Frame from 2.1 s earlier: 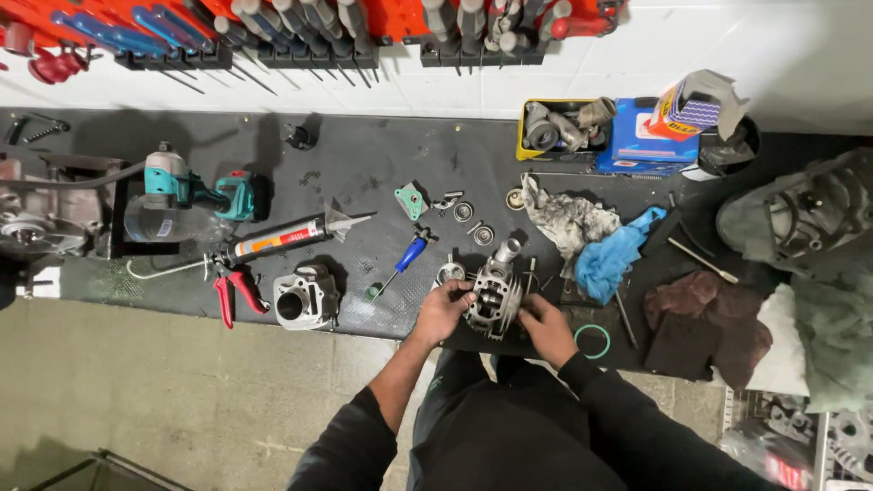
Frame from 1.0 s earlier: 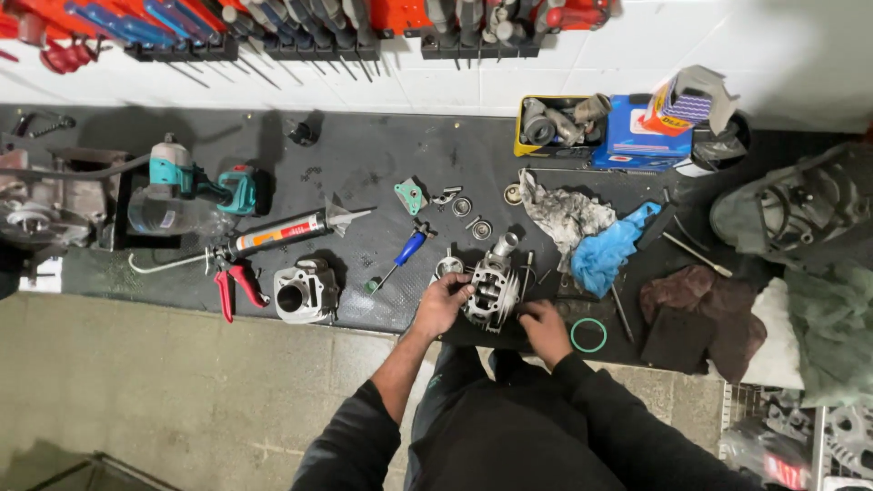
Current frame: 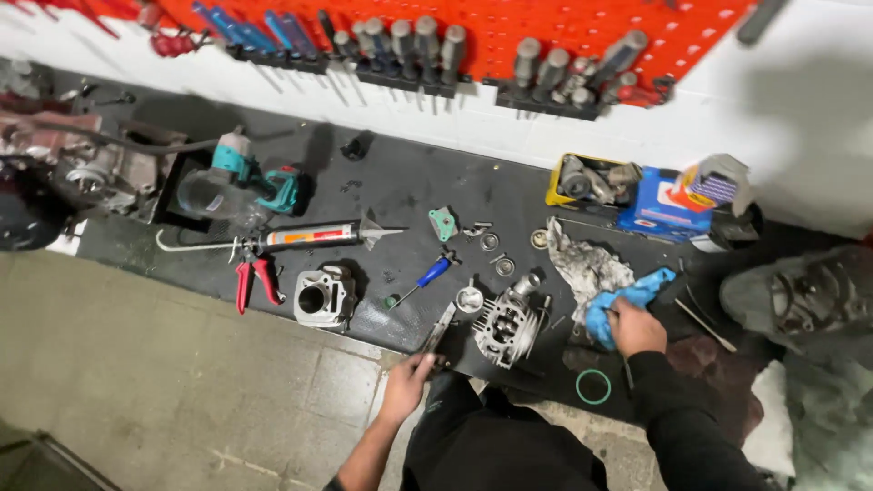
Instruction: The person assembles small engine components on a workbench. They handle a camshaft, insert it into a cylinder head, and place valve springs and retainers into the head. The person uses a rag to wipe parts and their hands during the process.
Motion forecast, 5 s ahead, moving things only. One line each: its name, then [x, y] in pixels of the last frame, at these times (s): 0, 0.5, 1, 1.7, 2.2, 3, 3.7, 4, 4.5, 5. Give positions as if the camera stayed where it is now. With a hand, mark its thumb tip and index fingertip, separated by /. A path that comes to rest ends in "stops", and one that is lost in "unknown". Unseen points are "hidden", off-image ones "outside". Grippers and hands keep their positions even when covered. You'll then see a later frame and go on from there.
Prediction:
small metal rocker arm: [476, 229] [463, 233] [442, 322] [444, 347] [450, 350] [451, 355] [451, 355] [455, 352] [457, 361] [460, 363]
left hand: [434, 359]/[439, 360] [394, 406]/[398, 412] [419, 335]/[423, 324] [420, 358]/[414, 346] [415, 369]/[406, 357] [413, 377]/[406, 365] [414, 381]/[410, 370] [413, 376]/[406, 367] [416, 381]/[405, 371] [419, 385]/[409, 375]
right hand: [607, 314]/[617, 306] [456, 246]/[457, 224] [436, 325]/[435, 303] [444, 355]/[438, 335] [444, 356]/[453, 343] [453, 373]/[457, 351] [456, 356]/[458, 340] [469, 347]/[458, 340] [458, 372]/[453, 355] [460, 376]/[457, 357]

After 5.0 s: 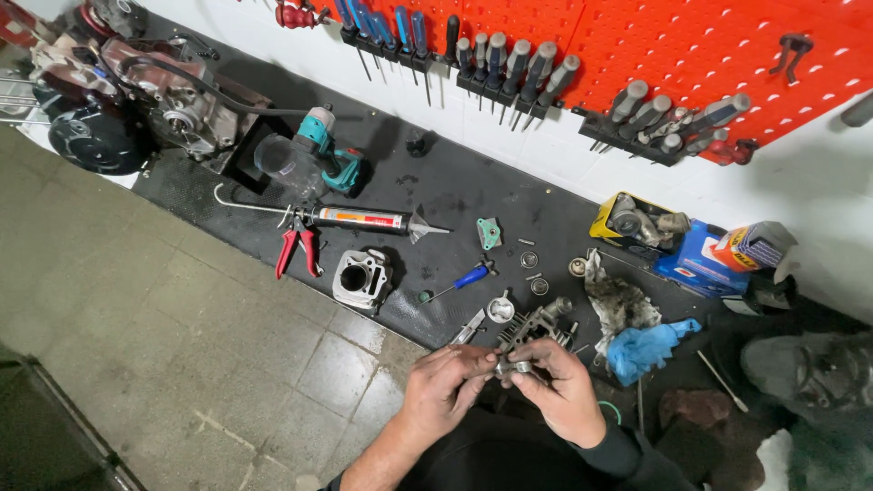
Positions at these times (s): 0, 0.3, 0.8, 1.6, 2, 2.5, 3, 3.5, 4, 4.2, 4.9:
small metal rocker arm: [511, 367] [513, 367] [514, 369] [511, 365] [506, 364] [502, 372] [522, 369] [555, 368] [621, 382] [607, 392] [571, 428]
dark sandpaper sheet: hidden hidden hidden hidden hidden [693, 444] [693, 444] [698, 444] [719, 434] [674, 413] [614, 452]
left hand: [491, 375]/[488, 363] [491, 375]/[486, 364] [493, 379]/[491, 367] [495, 380]/[498, 367] [493, 383]/[496, 368] [488, 384]/[486, 372] [521, 386]/[521, 361] [558, 386]/[562, 367] [624, 399]/[624, 376] [618, 411]/[620, 381] [576, 443]/[561, 414]
right hand: [517, 377]/[517, 360] [517, 377]/[517, 362] [516, 377]/[516, 362] [521, 368]/[515, 361] [520, 364]/[512, 359] [530, 374]/[506, 369] [538, 377]/[532, 366] [705, 429]/[723, 441] [724, 420]/[740, 390] [647, 408]/[677, 358] [597, 440]/[605, 410]

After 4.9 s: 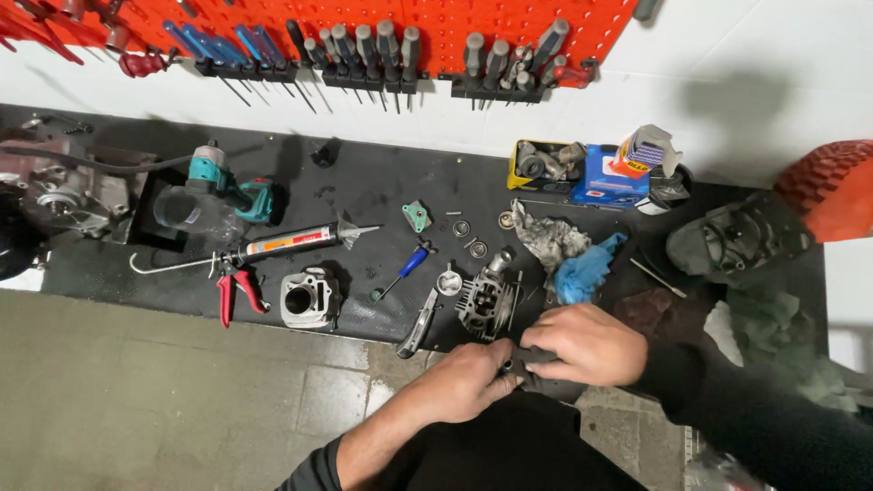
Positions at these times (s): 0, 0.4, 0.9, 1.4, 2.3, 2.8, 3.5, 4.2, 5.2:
small metal rocker arm: [510, 366] [496, 361] [487, 357] hidden hidden hidden hidden hidden hidden
dark sandpaper sheet: [543, 371] [524, 358] [521, 365] [522, 360] [519, 359] [522, 365] [518, 364] [518, 362] [518, 356]
left hand: [516, 377]/[499, 357] [495, 380]/[485, 354] [484, 382]/[483, 349] [484, 381]/[487, 352] [493, 374]/[495, 341] [489, 378]/[490, 349] stops
right hand: [534, 367]/[534, 339] [520, 366]/[518, 339] [510, 365]/[505, 347] [507, 366]/[503, 351] [503, 358]/[510, 344] [509, 360]/[511, 344] [504, 358]/[508, 343] stops

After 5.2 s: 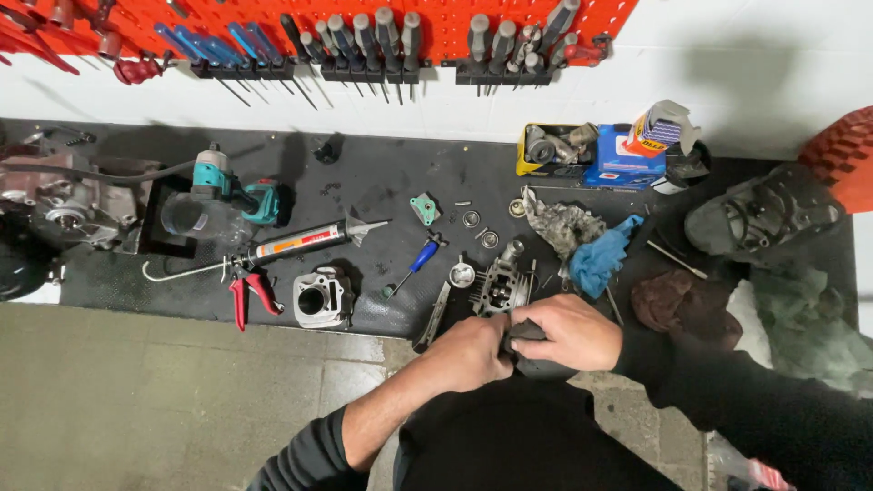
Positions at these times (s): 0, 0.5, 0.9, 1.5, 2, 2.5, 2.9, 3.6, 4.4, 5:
small metal rocker arm: hidden hidden [497, 347] [499, 343] [499, 344] [498, 344] [484, 329] [492, 317] [501, 321] [508, 360]
dark sandpaper sheet: [535, 351] [529, 352] [535, 355] [537, 354] [533, 354] [536, 351] [659, 326] [673, 326] [693, 308] [693, 308]
left hand: [508, 369]/[504, 339] [501, 369]/[503, 339] [497, 375]/[505, 340] [502, 371]/[514, 336] [502, 375]/[508, 338] [495, 368]/[496, 338] [505, 347]/[500, 325] [503, 339]/[508, 322] [510, 339]/[506, 315] [512, 376]/[508, 355]
right hand: [519, 353]/[518, 336] [514, 353]/[520, 338] [520, 357]/[520, 340] [520, 354]/[519, 336] [521, 363]/[520, 345] [530, 354]/[527, 336] [641, 317]/[633, 298] [661, 319]/[675, 292] [516, 325]/[522, 307] [522, 363]/[527, 360]

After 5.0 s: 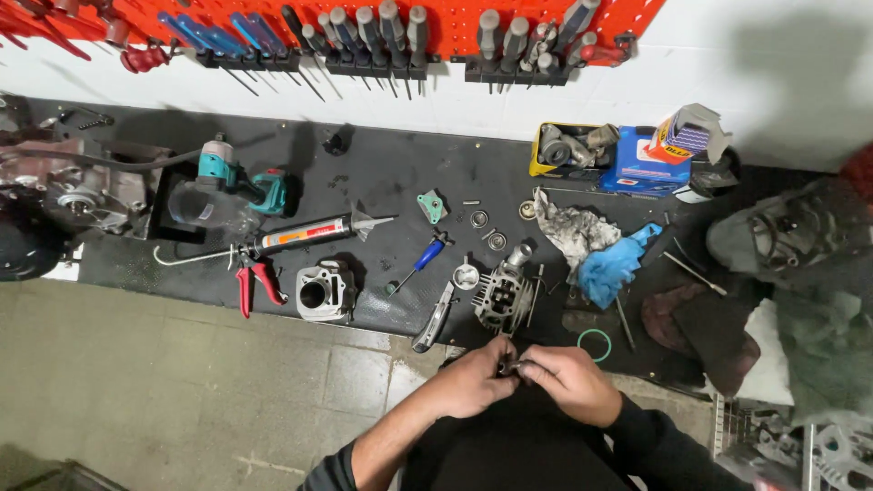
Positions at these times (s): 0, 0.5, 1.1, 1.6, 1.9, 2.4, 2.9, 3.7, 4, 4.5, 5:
finned metal cylinder head: [503, 296] [503, 296] [503, 296] [510, 282] [516, 284] [517, 302] [509, 307] [511, 303] [520, 299] stops
small metal rocker arm: [510, 366] [530, 365] [553, 278] [547, 271] [567, 276] [542, 282] [515, 296] hidden hidden hidden hidden
left hand: [514, 383]/[511, 360] [518, 377]/[520, 332] [478, 342]/[459, 341] [537, 323]/[489, 271] [525, 314]/[496, 267] [514, 341]/[508, 283] [508, 313]/[498, 304] [500, 303]/[494, 285] [501, 303]/[501, 304] [513, 306]/[505, 294] [509, 305]/[505, 302]
right hand: [525, 369]/[530, 366] [530, 369]/[529, 354] [561, 280]/[560, 270] [554, 278]/[552, 270] [579, 270]/[573, 264] [554, 286]/[553, 278] [528, 299]/[524, 290] [553, 283]/[552, 279] [568, 285]/[567, 281] [535, 295]/[534, 285] [533, 292]/[534, 286]

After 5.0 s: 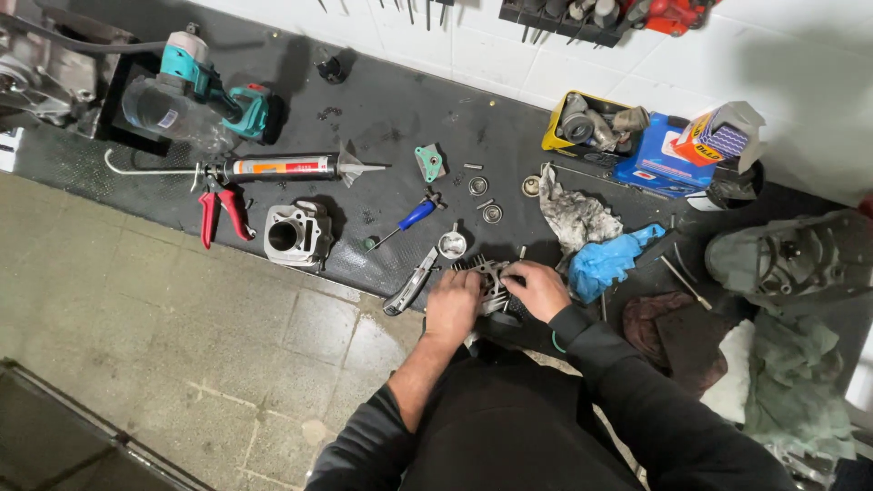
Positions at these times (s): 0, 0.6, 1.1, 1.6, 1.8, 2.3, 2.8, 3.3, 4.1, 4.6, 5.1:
finned metal cylinder head: [487, 285] [488, 286] [481, 289] [483, 290] [482, 287] [458, 287] [458, 287] [458, 287] [458, 287] [461, 286] [465, 286]
short steel shaft pin: [484, 205] [484, 205] [484, 205] [484, 205] [484, 205] [477, 205] [467, 206] [461, 329] [490, 295] [477, 247] [474, 258]
left hand: [477, 288]/[473, 285] [482, 293]/[478, 287] [469, 295]/[464, 281] [474, 294]/[470, 281] [471, 295]/[465, 280] [411, 335]/[402, 329] [409, 322]/[399, 310] [457, 330]/[457, 316] [469, 347]/[456, 342] [461, 308]/[439, 281] [475, 320]/[439, 270]
right hand: [504, 280]/[507, 273] [503, 281]/[506, 274] [502, 280]/[506, 272] [504, 279]/[507, 271] [506, 279]/[509, 269] [476, 214]/[478, 202] [459, 219]/[467, 209] [459, 338]/[462, 319] [476, 310]/[471, 302] [478, 239]/[473, 237] [468, 252]/[467, 252]

